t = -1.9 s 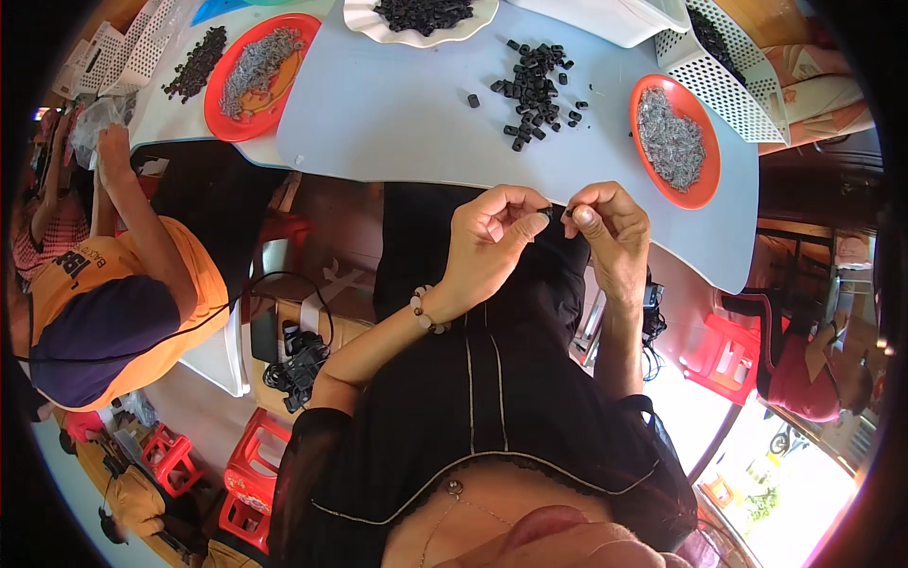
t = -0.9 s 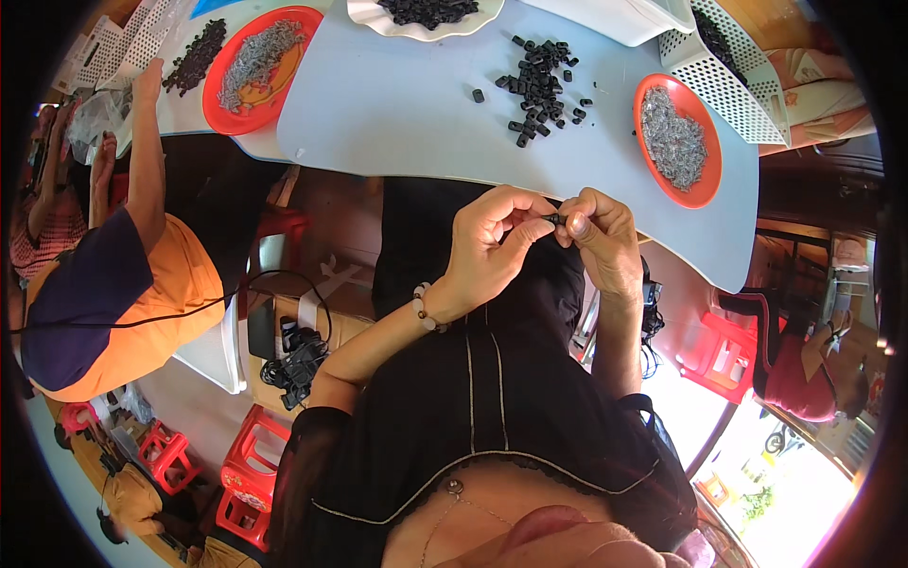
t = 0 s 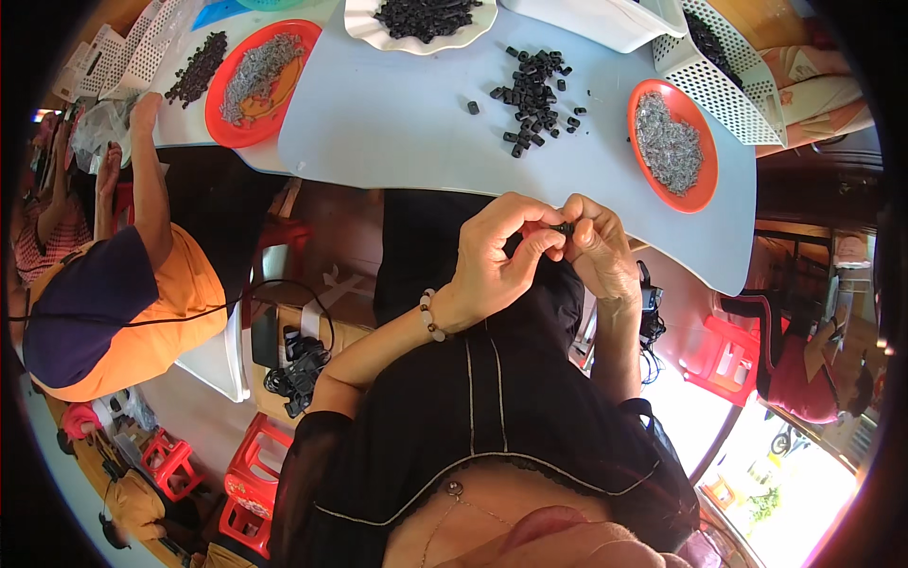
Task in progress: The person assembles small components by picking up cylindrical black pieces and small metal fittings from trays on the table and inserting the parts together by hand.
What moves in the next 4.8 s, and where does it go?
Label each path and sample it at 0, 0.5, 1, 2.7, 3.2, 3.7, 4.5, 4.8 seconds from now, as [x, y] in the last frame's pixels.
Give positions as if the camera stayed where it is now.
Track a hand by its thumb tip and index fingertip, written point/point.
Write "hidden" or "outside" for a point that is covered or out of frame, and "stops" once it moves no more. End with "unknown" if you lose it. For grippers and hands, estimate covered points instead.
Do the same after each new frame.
left hand: [555, 233]/[557, 221] [559, 233]/[557, 216] [548, 248]/[557, 230] [554, 241]/[558, 221] [558, 243]/[562, 224] [513, 165]/[499, 184] [528, 176]/[508, 192] [529, 178]/[509, 192]
right hand: [586, 223]/[566, 228] [586, 215]/[550, 217] [584, 226]/[544, 229] [596, 208]/[558, 217] [572, 225]/[561, 227] [653, 148]/[648, 153] [599, 109]/[597, 97] [595, 115]/[592, 103]

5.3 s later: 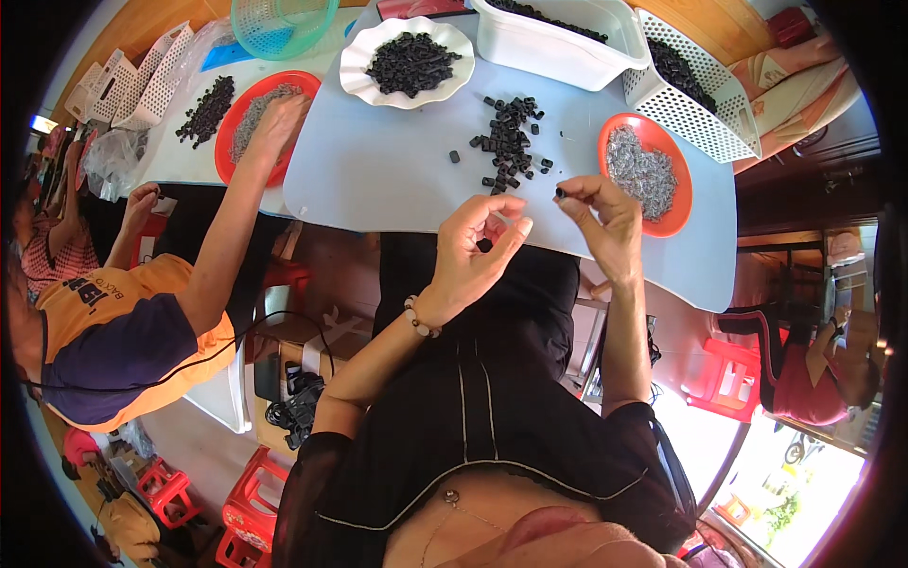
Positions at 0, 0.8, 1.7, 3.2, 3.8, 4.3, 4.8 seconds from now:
black cylindrical plastic housing: [560, 193] [529, 231] [543, 244] [658, 184] [651, 187] [643, 204] [607, 215]
small metal fitting: hidden hidden hidden [659, 185] [668, 189] [641, 205] [614, 210]
left hand: [521, 225]/[520, 210] [515, 226]/[526, 223] [535, 247]/[544, 238] [656, 191]/[656, 182] [653, 197]/[642, 182] [638, 213]/[637, 195] [609, 224]/[604, 210]
right hand: [563, 202]/[562, 189] [656, 212]/[660, 208] [672, 213]/[675, 213] [665, 189]/[653, 190] [672, 195]/[665, 191] [649, 208]/[647, 204] [620, 212]/[622, 210]

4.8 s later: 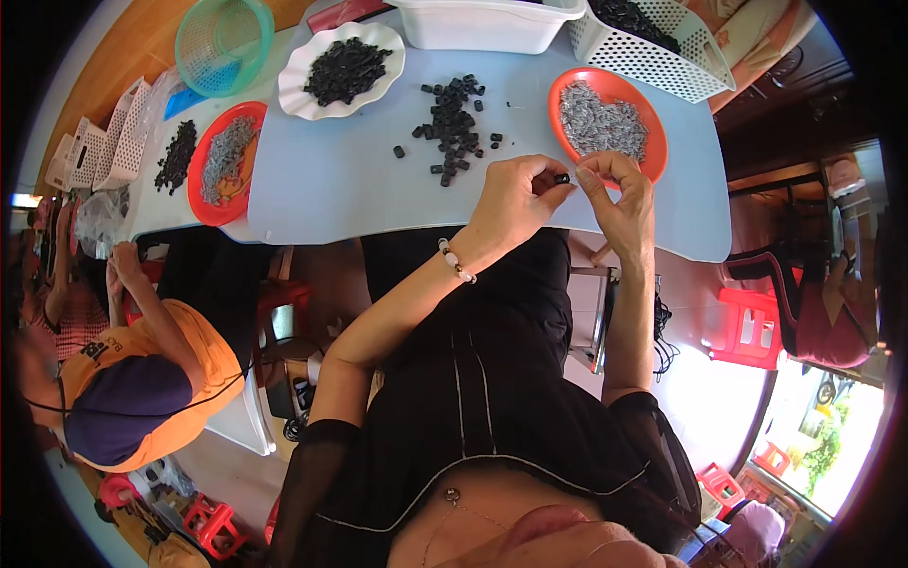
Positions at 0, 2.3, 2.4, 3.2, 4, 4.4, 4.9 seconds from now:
black cylindrical plastic housing: [562, 179] [467, 208] [466, 207] [467, 215] [485, 232] [490, 239] [487, 245]
small black plastic cap: [494, 146] [494, 146] [494, 146] [499, 177] [503, 225] [500, 237] [495, 244]
left hand: [572, 187]/[564, 174] [472, 216]/[468, 200] [471, 216]/[467, 201] [470, 221]/[474, 208] [483, 243]/[482, 223] [484, 251]/[484, 230] [479, 251]/[479, 240]
right hand: [581, 173]/[584, 170] [494, 182]/[497, 176] [500, 170]/[502, 163] [505, 174]/[496, 172] [513, 209]/[505, 219] [507, 223]/[505, 233] [497, 233]/[502, 244]

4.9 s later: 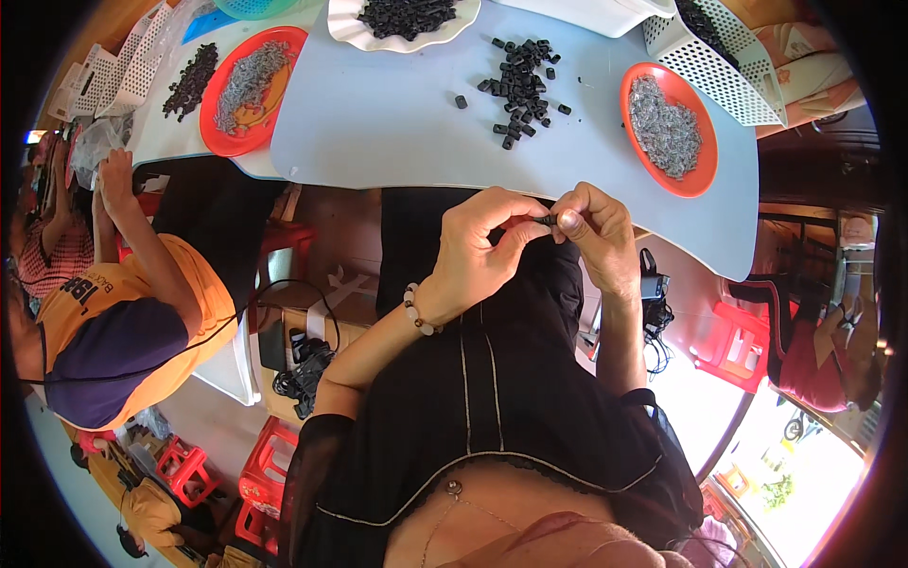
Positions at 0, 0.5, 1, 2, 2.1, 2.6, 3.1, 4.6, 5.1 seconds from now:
black cylindrical plastic housing: [545, 220] [539, 228] [539, 216] [541, 223] [544, 225] [546, 231] [544, 236] [476, 129] [483, 136]
small black plastic cap: [553, 220] [551, 218] [550, 216] [560, 221] [561, 223] [555, 232] hidden [553, 55] [550, 50]
left hand: [535, 225]/[538, 213] [526, 226]/[536, 218] [533, 224]/[533, 210] [531, 231]/[533, 214] [532, 233]/[535, 217] [535, 234]/[539, 224] [532, 232]/[542, 225] [479, 137]/[478, 129] [485, 144]/[484, 135]
right hand: [561, 210]/[560, 221] [549, 220]/[556, 230] [555, 210]/[552, 207] [572, 216]/[564, 217] [576, 216]/[567, 221] [568, 224]/[564, 235] [552, 233]/[560, 240] [567, 61]/[559, 48] [566, 88]/[560, 73]

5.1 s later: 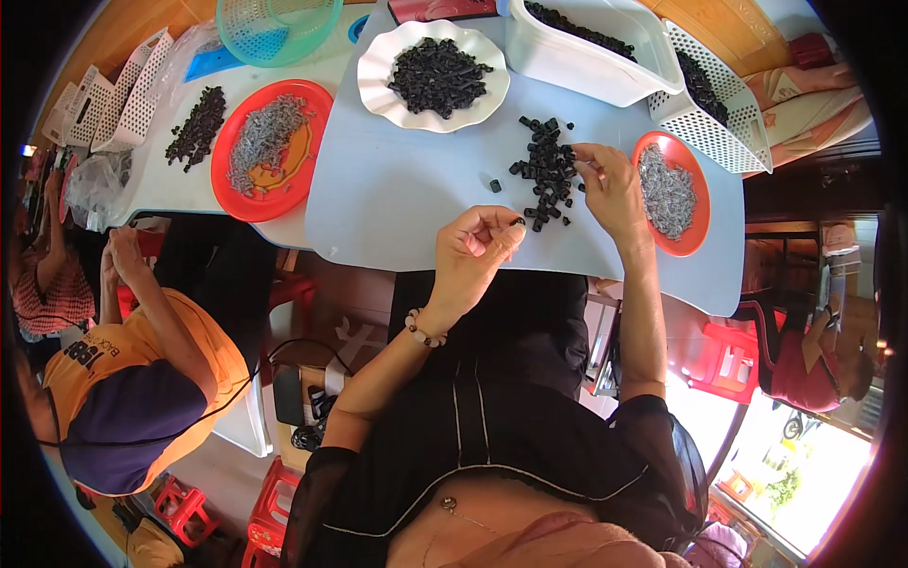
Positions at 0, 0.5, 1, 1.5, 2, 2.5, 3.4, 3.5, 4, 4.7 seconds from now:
black cylindrical plastic housing: [518, 222] [518, 220] [517, 219] [532, 234] [562, 277] [560, 292] [553, 288] [553, 288] [556, 291] [564, 299]
small black plastic cap: [570, 125] [571, 126] [579, 167] [585, 218] [577, 276] [568, 293] [563, 289] [563, 288] [570, 287] [575, 300]
left hand: [521, 231]/[518, 219] [521, 228]/[519, 218] [521, 228]/[518, 215] [533, 244]/[530, 228] [559, 285]/[558, 273] [551, 292]/[557, 284] [554, 297]/[553, 281] [555, 297]/[554, 281] [557, 300]/[557, 284] [560, 307]/[559, 293]
right hand: [584, 164]/[579, 148] [584, 128]/[582, 119] [602, 156]/[590, 150] [595, 216]/[580, 210] [588, 268]/[578, 267] [570, 289]/[572, 289] [562, 289]/[562, 274] [562, 292]/[562, 276] [571, 283]/[571, 272] [587, 290]/[576, 295]

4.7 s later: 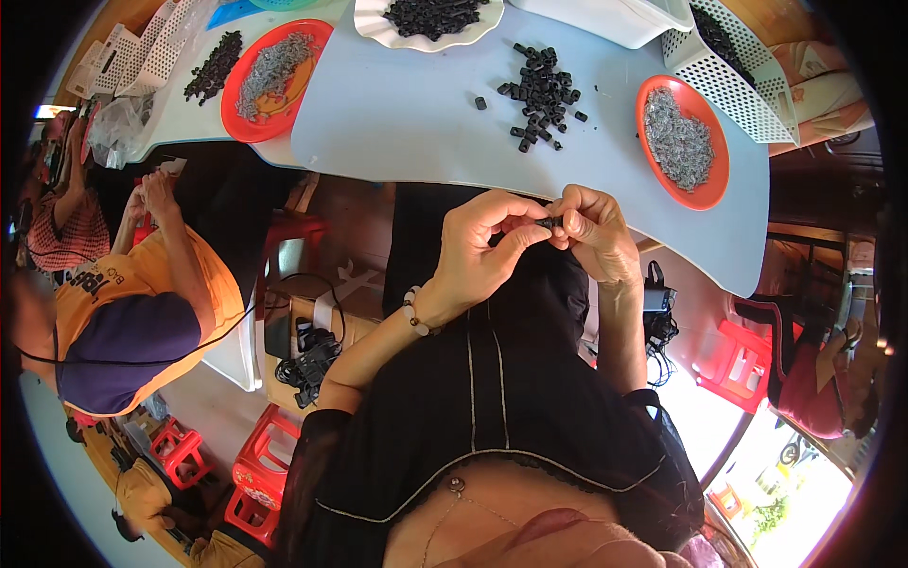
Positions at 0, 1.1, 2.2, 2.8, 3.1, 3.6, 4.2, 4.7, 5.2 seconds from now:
black cylindrical plastic housing: [546, 223] [538, 220] [551, 229] [538, 218] [538, 218] [526, 224] hidden hidden hidden
left hand: [541, 231]/[541, 215] [529, 221]/[532, 209] [549, 237]/[550, 221] [537, 226]/[535, 211] [536, 227]/[534, 211] [529, 234]/[529, 216] [481, 115]/[472, 121] [482, 121]/[471, 125] [483, 125]/[473, 127]
right hand: [571, 213]/[563, 223] [541, 216]/[547, 223] [573, 219]/[532, 220] [570, 188]/[522, 214] [567, 193]/[524, 216] [539, 210]/[513, 227] [745, 41]/[739, 33] [636, 121]/[631, 115] [582, 121]/[582, 109]

